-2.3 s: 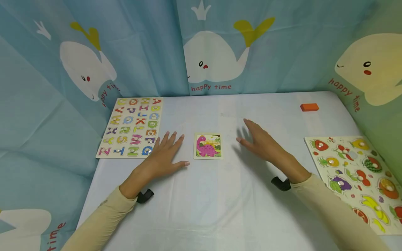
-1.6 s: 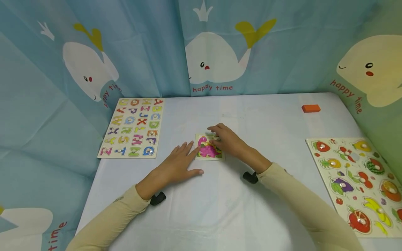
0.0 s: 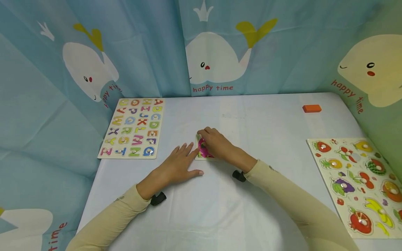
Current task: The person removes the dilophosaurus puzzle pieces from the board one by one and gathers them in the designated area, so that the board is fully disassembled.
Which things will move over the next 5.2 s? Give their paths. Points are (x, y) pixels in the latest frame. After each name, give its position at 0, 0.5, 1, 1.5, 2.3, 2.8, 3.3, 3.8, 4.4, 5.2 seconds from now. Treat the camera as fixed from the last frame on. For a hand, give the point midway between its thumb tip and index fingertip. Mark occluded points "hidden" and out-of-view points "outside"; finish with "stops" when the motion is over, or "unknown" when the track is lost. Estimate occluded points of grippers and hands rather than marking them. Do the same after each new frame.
pink dinosaur head puzzle piece: (201, 139) (201, 139) (201, 139) (201, 139) (201, 139) (201, 139) (202, 139) (220, 130) (243, 134) (245, 137)
right hand: (208, 139) (208, 140) (209, 141) (207, 141) (206, 140) (208, 139) (209, 138) (230, 128) (252, 131) (254, 134)

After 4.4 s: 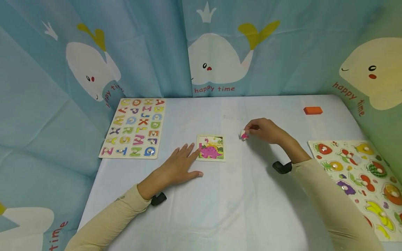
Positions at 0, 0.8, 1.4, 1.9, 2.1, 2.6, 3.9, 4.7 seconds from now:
right hand: (253, 132) (255, 135) (247, 133) (224, 137) (221, 140) (220, 142) stops

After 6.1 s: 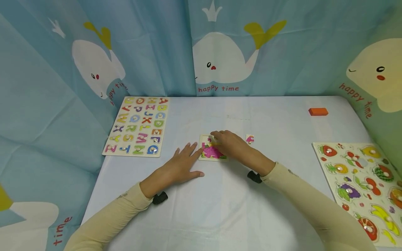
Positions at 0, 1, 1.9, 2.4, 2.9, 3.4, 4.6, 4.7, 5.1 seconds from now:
cream puzzle piece with pink tab: (212, 139) (213, 139) (213, 137) (237, 132) (266, 134) (269, 139) stops
right hand: (221, 141) (221, 140) (222, 137) (248, 132) (277, 133) (280, 137) (236, 137) (232, 139) (230, 143)

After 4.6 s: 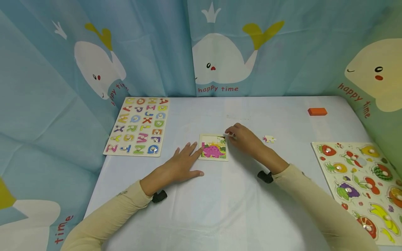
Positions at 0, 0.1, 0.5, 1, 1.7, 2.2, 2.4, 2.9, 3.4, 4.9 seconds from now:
green foliage corner puzzle piece: (222, 140) (222, 140) (222, 140) (222, 140) (221, 139) (221, 139) (220, 139) (223, 137) (253, 130) (288, 141)
right hand: (236, 136) (232, 139) (230, 142) (229, 142) (229, 140) (229, 141) (228, 141) (231, 136) (263, 129) (290, 130)

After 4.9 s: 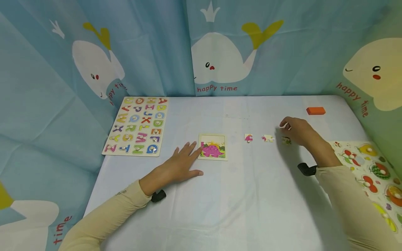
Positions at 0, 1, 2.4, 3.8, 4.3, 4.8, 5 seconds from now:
pink and green edge puzzle piece: (205, 146) (205, 146) (205, 145) (235, 135) (249, 149) stops
right hand: (289, 129) (217, 144) (216, 146) (245, 136) (259, 148) (259, 149) (256, 146)

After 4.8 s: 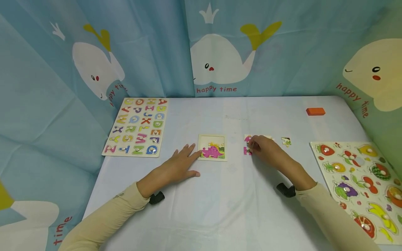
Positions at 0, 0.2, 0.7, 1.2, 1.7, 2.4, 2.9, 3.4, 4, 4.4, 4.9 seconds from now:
pink and yellow puzzle piece: (213, 147) (213, 147) (213, 147) (213, 147) (213, 147) (213, 146) (213, 145) (214, 145) (247, 137) (267, 148) (269, 153)
right hand: (258, 149) (256, 146) (233, 140) (222, 146) (222, 147) (222, 147) (220, 145) (221, 144) (258, 135) (278, 147) (278, 151)

